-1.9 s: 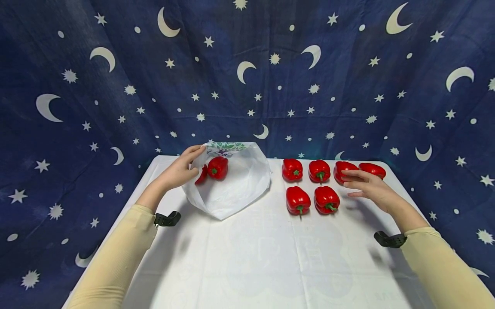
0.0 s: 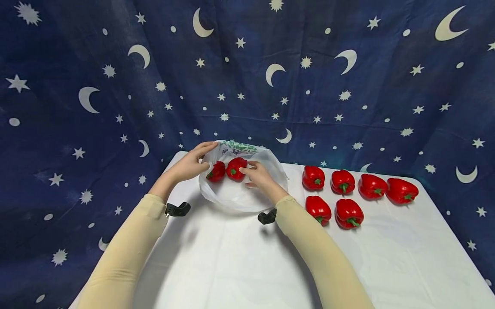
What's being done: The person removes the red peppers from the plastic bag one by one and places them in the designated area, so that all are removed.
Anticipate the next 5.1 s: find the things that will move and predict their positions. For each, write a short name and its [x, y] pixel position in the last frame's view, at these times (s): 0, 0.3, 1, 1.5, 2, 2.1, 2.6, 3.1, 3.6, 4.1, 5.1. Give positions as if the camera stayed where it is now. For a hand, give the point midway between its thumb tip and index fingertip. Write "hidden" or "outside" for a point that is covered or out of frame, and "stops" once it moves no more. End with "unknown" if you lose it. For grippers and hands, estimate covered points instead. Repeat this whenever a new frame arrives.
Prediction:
red bell pepper: [237, 169] [237, 169] [238, 171] [242, 175] [241, 175] [242, 175] [242, 176] [243, 177] [247, 180] [262, 180] [321, 179]
right hand: [245, 166] [245, 163] [242, 163] [246, 167] [240, 169] [240, 169] [241, 171] [242, 173] [247, 175] [263, 175] [328, 174]

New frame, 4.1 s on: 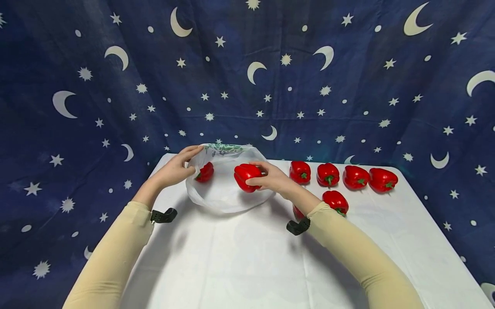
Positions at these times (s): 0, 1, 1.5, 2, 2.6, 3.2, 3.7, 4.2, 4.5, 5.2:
red bell pepper: [248, 178] [305, 173] [331, 178] [358, 185] [366, 201] [368, 205] stops
right hand: [249, 173] [311, 168] [339, 174] [367, 181] [374, 196] [376, 199] [374, 201] [375, 201] [379, 200] [379, 182]

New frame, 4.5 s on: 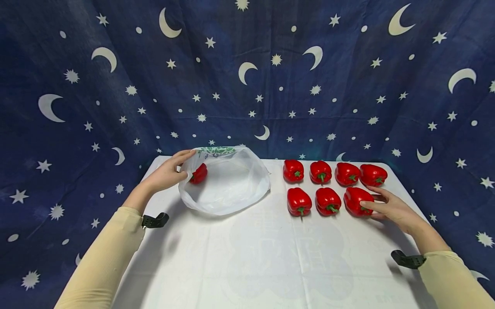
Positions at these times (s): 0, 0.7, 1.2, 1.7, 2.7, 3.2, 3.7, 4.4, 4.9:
right hand: [370, 196] [368, 178] [323, 178] [290, 182] [230, 182] [215, 178] [207, 172] [200, 169] [197, 169]

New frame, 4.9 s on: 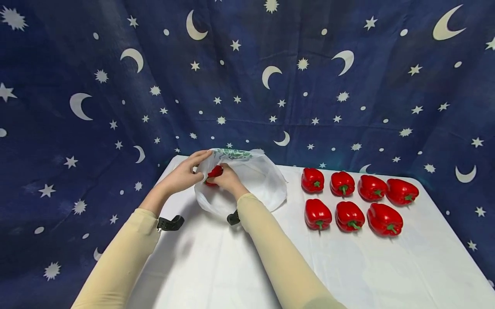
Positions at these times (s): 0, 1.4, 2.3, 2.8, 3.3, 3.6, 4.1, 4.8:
red bell pepper: [214, 176] [237, 189] [237, 190] [237, 189] [237, 189] [236, 189] [237, 189] [258, 182]
right hand: [215, 171] [241, 184] [236, 183] [235, 187] [235, 188] [235, 188] [235, 187] [257, 179]

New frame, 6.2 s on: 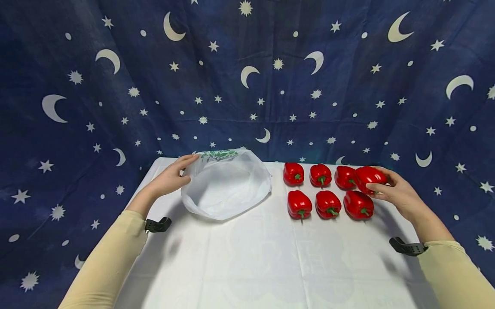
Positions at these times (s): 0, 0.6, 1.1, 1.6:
red bell pepper: [370, 180] [388, 199] [389, 205] [389, 205]
right hand: [374, 177] [395, 194] [397, 201] [396, 200]

